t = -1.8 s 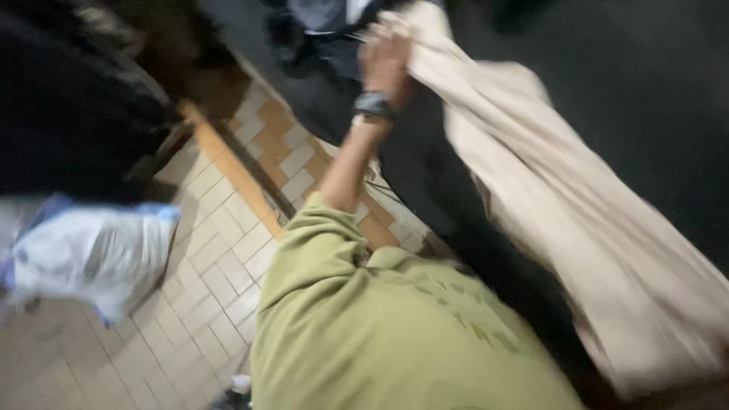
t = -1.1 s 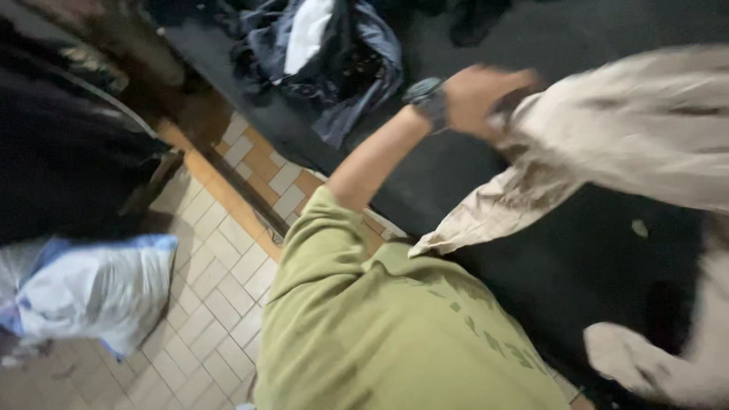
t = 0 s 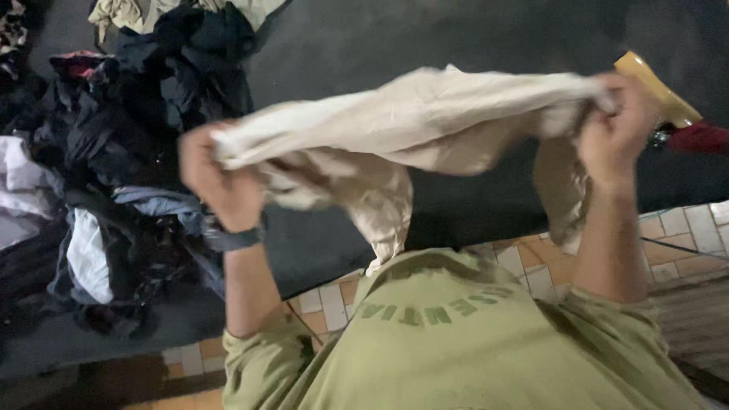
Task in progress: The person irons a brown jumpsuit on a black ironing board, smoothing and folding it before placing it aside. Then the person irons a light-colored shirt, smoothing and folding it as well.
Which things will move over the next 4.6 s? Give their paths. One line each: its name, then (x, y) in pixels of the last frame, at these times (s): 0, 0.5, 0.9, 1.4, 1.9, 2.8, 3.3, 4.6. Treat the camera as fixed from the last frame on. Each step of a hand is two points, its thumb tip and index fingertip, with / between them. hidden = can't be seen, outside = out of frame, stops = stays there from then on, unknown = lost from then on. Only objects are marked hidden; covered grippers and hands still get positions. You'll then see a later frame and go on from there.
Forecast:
beige long-sleeved shirt: (416, 125) outside (394, 147) (395, 148) (395, 147) (397, 163) (400, 119) (398, 127)
right hand: (588, 103)/(588, 82) outside (514, 145)/(526, 136) (524, 88)/(562, 87) (453, 203)/(438, 184) (417, 129)/(431, 100) (459, 47)/(479, 20) (450, 140)/(454, 131)

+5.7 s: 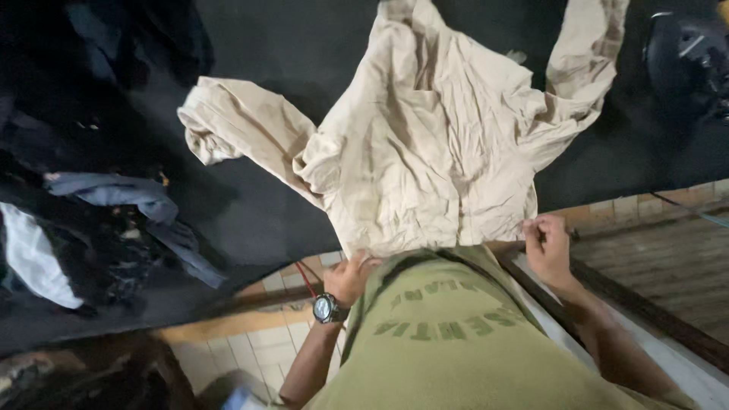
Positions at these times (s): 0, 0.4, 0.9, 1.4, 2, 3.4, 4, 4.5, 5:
beige long-sleeved shirt: (433, 142) (428, 143) (431, 137) (438, 108) (438, 112) (422, 142) (426, 129) (423, 124) (414, 98)
left hand: (368, 260)/(363, 251) (388, 261)/(392, 254) (415, 76)/(415, 62) (403, 15)/(389, 16) (368, 39)/(367, 39) (364, 84)/(353, 85) (364, 50)/(358, 53) (336, 88)/(312, 78) (300, 42)/(271, 31)
right hand: (526, 225)/(534, 222) (481, 231)/(491, 222) (449, 58)/(450, 53) (427, 23)/(442, 9) (471, 31)/(473, 26) (467, 91)/(475, 79) (449, 53)/(448, 47) (497, 47)/(510, 19) outside

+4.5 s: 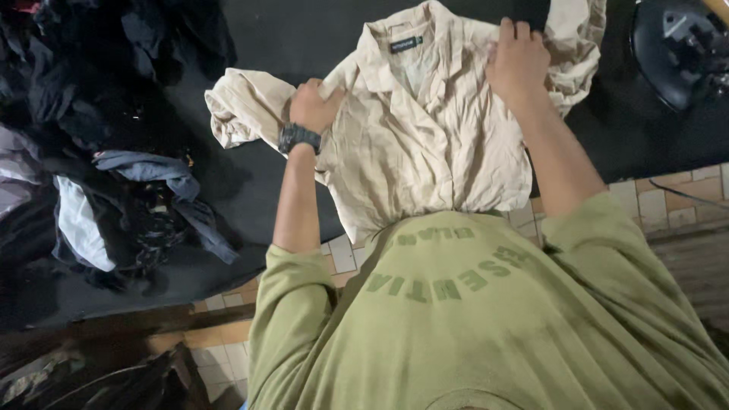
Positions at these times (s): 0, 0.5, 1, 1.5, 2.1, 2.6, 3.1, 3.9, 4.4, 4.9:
beige long-sleeved shirt: (424, 120) (414, 94) (425, 91) (411, 90) (403, 90) (410, 104) (391, 107) (405, 93) (407, 104) (408, 111)
black iron with yellow handle: (681, 50) (681, 50) (681, 50) (678, 52) (481, 120) (421, 171) (546, 126) (527, 132) (520, 135) (483, 86)
left hand: (344, 87)/(323, 80) (312, 46)/(287, 37) (408, 126)/(389, 88) (401, 123)/(385, 92) (270, 114)/(238, 90) (243, 136)/(232, 132) (287, 116)/(281, 103) (450, 115)/(457, 96) (482, 31)/(489, 18) outside
right hand: (491, 46)/(501, 20) outside (482, 144)/(481, 117) (714, 89)/outside (494, 119)/(518, 101) (449, 173)/(448, 152) (574, 117)/(598, 115) (543, 147)/(555, 138) (532, 153)/(546, 139) (487, 114)/(493, 88)

